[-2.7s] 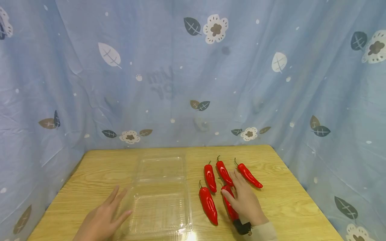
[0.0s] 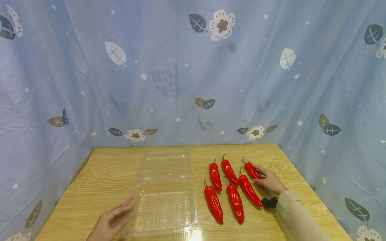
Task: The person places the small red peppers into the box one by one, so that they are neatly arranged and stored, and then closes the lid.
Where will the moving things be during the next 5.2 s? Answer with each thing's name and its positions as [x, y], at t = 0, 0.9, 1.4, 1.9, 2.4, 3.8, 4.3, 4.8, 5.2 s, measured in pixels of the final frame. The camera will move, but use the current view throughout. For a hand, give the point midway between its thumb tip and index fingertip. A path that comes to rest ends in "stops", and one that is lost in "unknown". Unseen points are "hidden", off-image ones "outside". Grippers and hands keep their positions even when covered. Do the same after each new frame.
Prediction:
small red pepper: [253, 173] [260, 173] [261, 172] [250, 175] [235, 181] [190, 194] [178, 200] [173, 206] [168, 207]
right hand: [254, 173] [263, 173] [263, 171] [253, 174] [238, 181] [192, 195] [180, 200] [174, 206] [169, 208]

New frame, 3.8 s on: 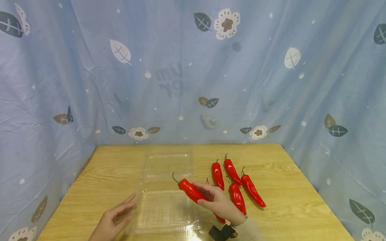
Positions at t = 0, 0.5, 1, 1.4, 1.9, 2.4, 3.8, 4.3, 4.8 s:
small red pepper: [193, 192] [181, 199] [176, 204] [171, 205] [166, 210] [166, 217] [166, 220] stops
right hand: [195, 193] [182, 199] [176, 204] [171, 206] [166, 211] [166, 218] [167, 222] [166, 221] [164, 217]

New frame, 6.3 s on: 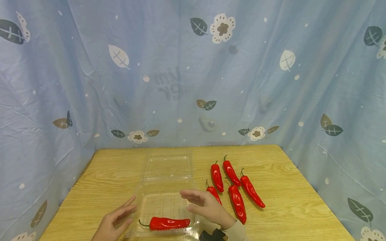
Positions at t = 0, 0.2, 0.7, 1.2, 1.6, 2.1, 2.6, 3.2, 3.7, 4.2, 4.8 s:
right hand: [184, 200] [189, 196] [207, 183] [229, 175] [243, 175] [253, 178] [254, 184] [250, 186] [251, 187] [252, 187] [254, 187]

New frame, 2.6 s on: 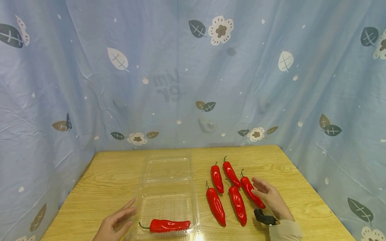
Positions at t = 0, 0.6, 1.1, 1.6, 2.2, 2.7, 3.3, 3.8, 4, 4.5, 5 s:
small red pepper: [252, 192] [252, 192] [252, 190] [253, 189] [253, 189] [254, 189] [255, 185] [250, 179] [246, 177] [234, 179] [219, 184]
right hand: [254, 184] [250, 187] [251, 188] [252, 188] [254, 188] [255, 187] [255, 181] [250, 177] [247, 176] [234, 179] [220, 184]

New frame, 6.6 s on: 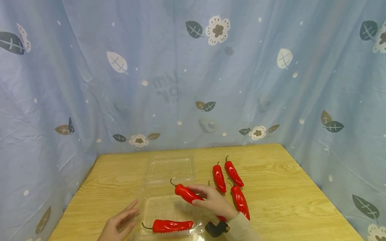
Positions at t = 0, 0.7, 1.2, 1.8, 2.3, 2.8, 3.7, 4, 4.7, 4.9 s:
small red pepper: [189, 196] [180, 199] [175, 203] [174, 207] [175, 212] stops
right hand: [189, 195] [180, 200] [174, 204] [173, 208] [172, 212] [173, 215] [180, 195] [201, 187] [238, 191] [241, 192]

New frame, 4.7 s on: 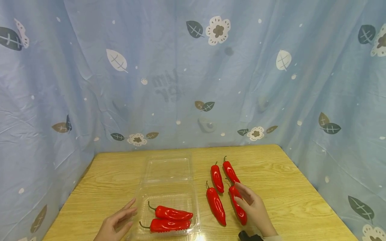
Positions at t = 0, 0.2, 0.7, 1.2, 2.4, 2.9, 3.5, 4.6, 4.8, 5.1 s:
small red pepper: [238, 205] [238, 205] [238, 205] [238, 203] [240, 202] [242, 201] [241, 199] [223, 197] [218, 196] [211, 192]
right hand: [236, 191] [238, 192] [238, 195] [236, 196] [239, 199] [240, 199] [238, 195] [220, 193] [216, 193] [209, 190]

